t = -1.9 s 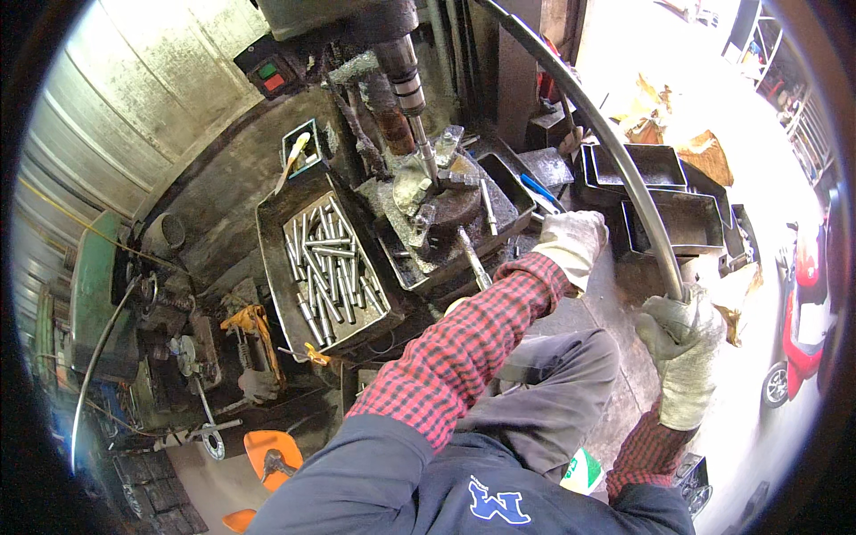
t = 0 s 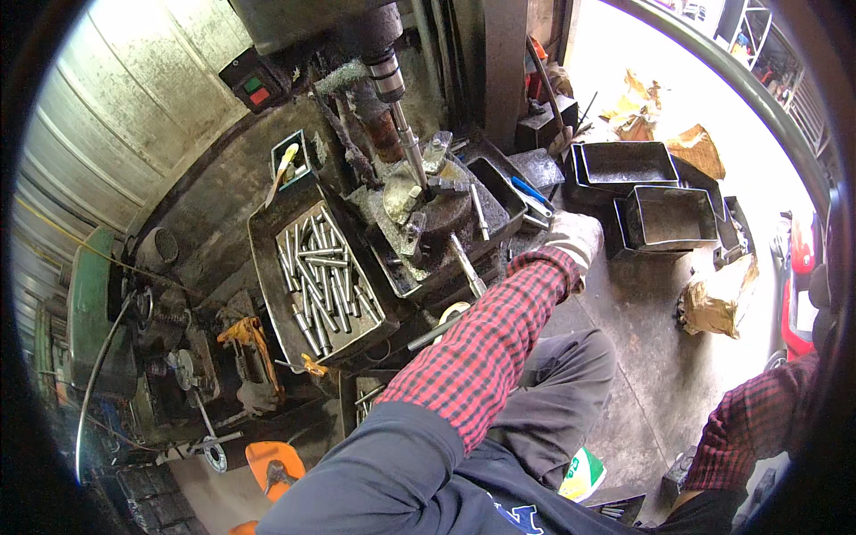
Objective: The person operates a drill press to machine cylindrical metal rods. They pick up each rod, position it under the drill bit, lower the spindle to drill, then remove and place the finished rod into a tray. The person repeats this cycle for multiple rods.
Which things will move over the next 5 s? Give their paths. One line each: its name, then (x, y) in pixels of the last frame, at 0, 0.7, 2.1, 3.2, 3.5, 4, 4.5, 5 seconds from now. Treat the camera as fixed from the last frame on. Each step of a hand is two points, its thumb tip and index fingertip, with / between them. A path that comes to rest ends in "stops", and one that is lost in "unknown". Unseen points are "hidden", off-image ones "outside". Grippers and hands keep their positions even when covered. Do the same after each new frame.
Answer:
long metal drill press feed lever: (749, 91) (717, 102) (662, 116) (621, 123) (610, 122) (614, 126) (634, 107) (618, 116)
left hand: (587, 235)/(582, 237) (585, 238)/(580, 240) (586, 238)/(580, 241) (738, 286)/(743, 282) (727, 290)/(732, 287) (727, 290)/(732, 286) (763, 271)/(760, 259) (737, 261)/(736, 237)
right hand: (790, 316)/(799, 325) (749, 338)/(760, 318) (739, 326)/(743, 315) (698, 350)/(715, 321) (682, 343)/(697, 316) (676, 344)/(691, 320) (709, 364)/(721, 330) (705, 319)/(720, 285)

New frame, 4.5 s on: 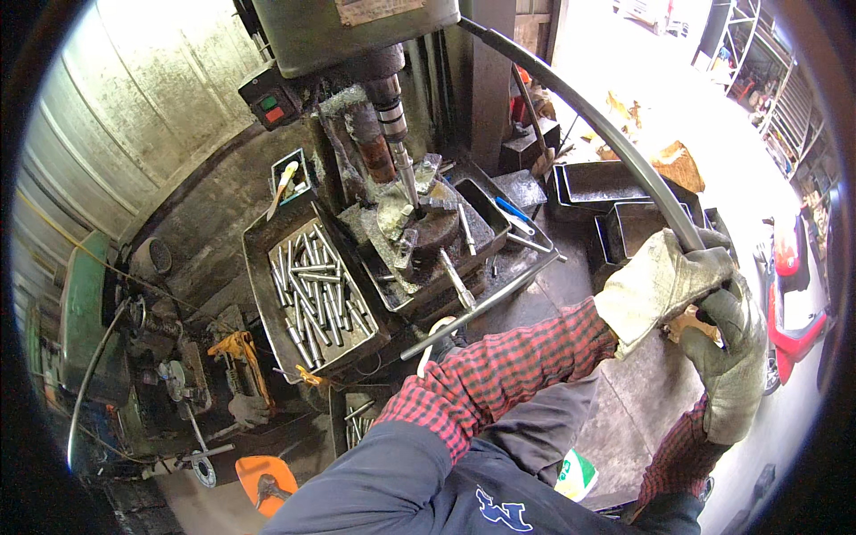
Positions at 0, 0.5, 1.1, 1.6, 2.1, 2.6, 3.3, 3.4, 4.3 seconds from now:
long metal drill press feed lever: (605, 130) (592, 138) (622, 143) (640, 143) (657, 154) (666, 141) (677, 122) (682, 120) (700, 87)
steel T-handle chuck wrench: (480, 308) (480, 308) (468, 300) (470, 314) (460, 300) stops
left hand: (726, 263)/(726, 254) (703, 258)/(703, 238) (619, 245)/(597, 213) (564, 254)/(562, 256) (556, 264)/(556, 261) (565, 251)/(558, 255) stops
right hand: (685, 351)/(692, 319) (678, 313)/(690, 281) (697, 308)/(707, 277) (711, 298)/(727, 268) (741, 297)/(758, 275) (761, 278)/(774, 264) (779, 256)/(791, 244) (792, 254)/(801, 237) (824, 209)/(828, 193)

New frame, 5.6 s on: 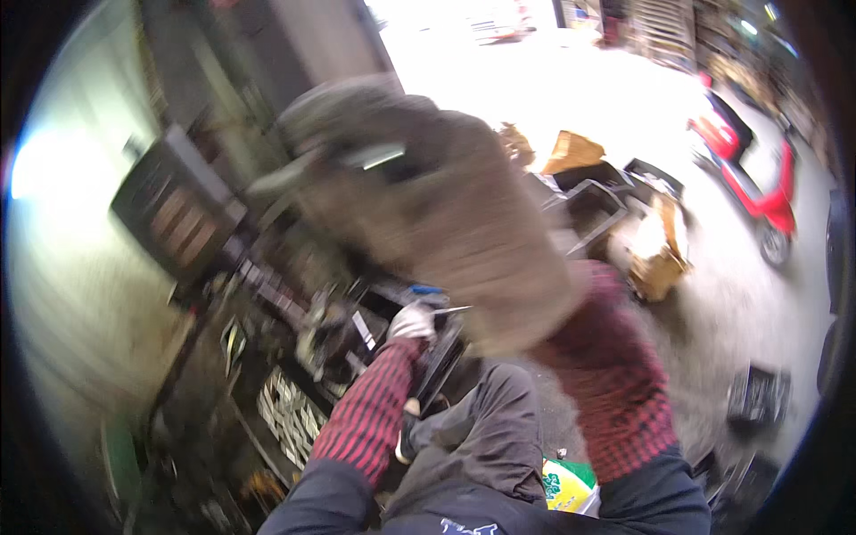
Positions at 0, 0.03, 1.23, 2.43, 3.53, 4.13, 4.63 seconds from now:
long metal drill press feed lever: (278, 182) (293, 173) (338, 148) stops
steel T-handle chuck wrench: (431, 361) (429, 362) (380, 382) stops
left hand: (429, 313)/(419, 318) (429, 311)/(420, 316) (425, 317)/(427, 311) (439, 332)/(432, 311) (447, 319)/(437, 301) stops
right hand: (326, 199)/(319, 137) (329, 207)/(320, 137) (476, 320)/(488, 289) (369, 308)/(390, 303) stops

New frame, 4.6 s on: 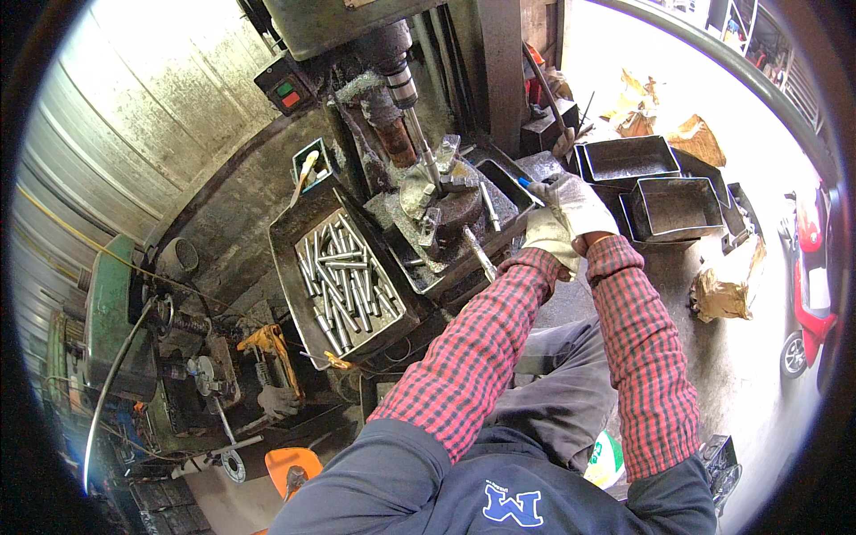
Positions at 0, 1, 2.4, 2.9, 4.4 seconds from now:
steel T-handle chuck wrench: (491, 274) (539, 245) stops
orange air blow gun: (337, 360) (337, 360) (458, 192) (462, 192) (454, 193)
left hand: (581, 235)/(573, 211) (339, 362)/(323, 366) (392, 343)/(400, 329) (387, 346)/(394, 330) (384, 344)/(398, 331)
right hand: (530, 188)/(546, 194) (588, 331)/(586, 313) (448, 218)/(447, 222) (451, 199)/(457, 232) (440, 191)/(447, 224)

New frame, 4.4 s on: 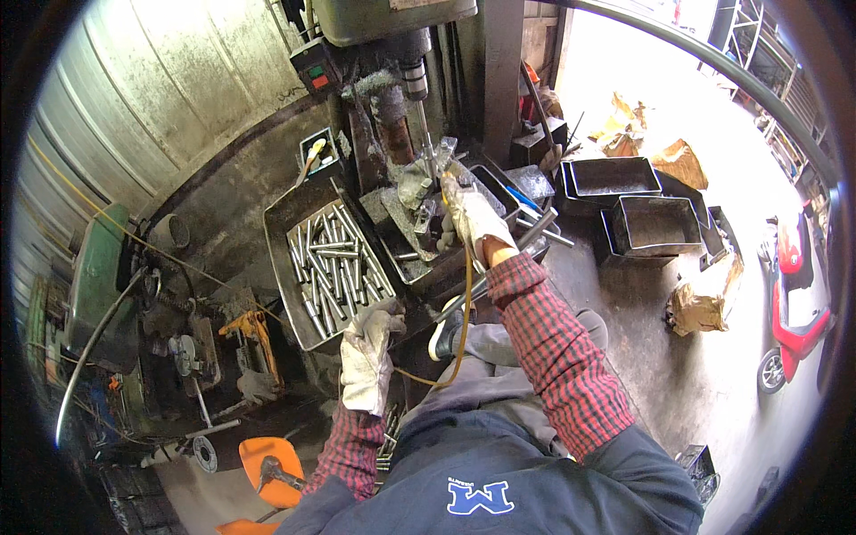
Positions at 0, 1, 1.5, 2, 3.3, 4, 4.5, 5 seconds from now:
steel T-handle chuck wrench: (523, 241) (523, 241) (523, 241) (523, 241) (504, 261) (487, 278) (468, 268) (468, 268)
orange air blow gun: (449, 187) (398, 277) (353, 327) (348, 330) (348, 330) (348, 330) (348, 330) (307, 344)
cylindrical steel rod: (432, 166) (432, 166) (432, 166) (432, 166) (424, 160) (318, 269) (362, 384) hidden
left hand: (381, 313)/(392, 306) (456, 340)/(427, 303) (372, 342)/(372, 343) (365, 357)/(346, 358) (426, 172)/(429, 174) (314, 280)/(305, 270) (371, 391)/(354, 372) (352, 341)/(331, 325)
right hand: (439, 181)/(443, 213) (406, 274)/(402, 240) (469, 342)/(480, 306) (560, 273)/(556, 257) (493, 294)/(488, 274) (522, 285)/(534, 276) (563, 276)/(572, 256) (582, 289)/(585, 272)

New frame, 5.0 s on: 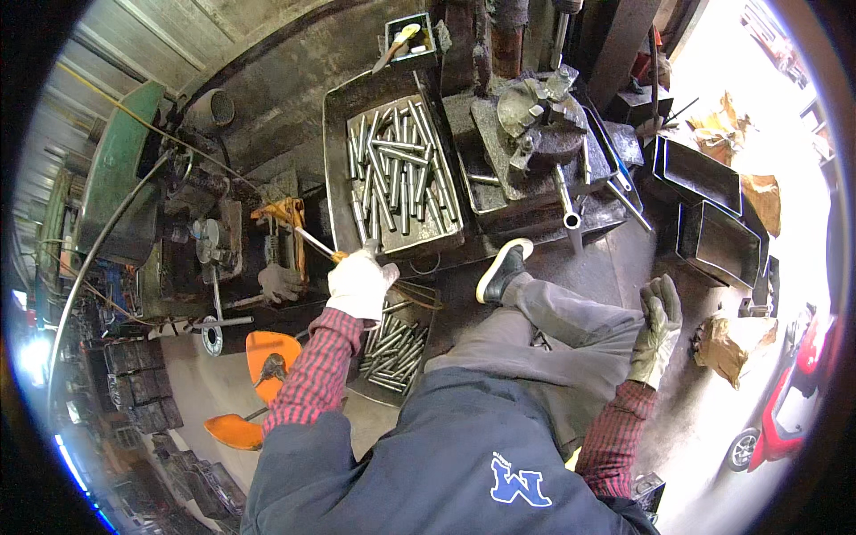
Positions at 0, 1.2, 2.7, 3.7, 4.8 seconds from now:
steel T-handle chuck wrench: (571, 221) (571, 221) (583, 234) (570, 239) (594, 234)
orange air blow gun: (345, 259) hidden (430, 211) stops
left hand: (398, 266)/(377, 240) (376, 224)/(372, 221) (542, 103)/(541, 94) (550, 108)/(547, 97) (531, 264)/(517, 235)
right hand: (657, 298)/(665, 278) (664, 283)/(672, 266) (520, 252)/(505, 246) (554, 245)/(560, 224) (638, 197)/(642, 198)

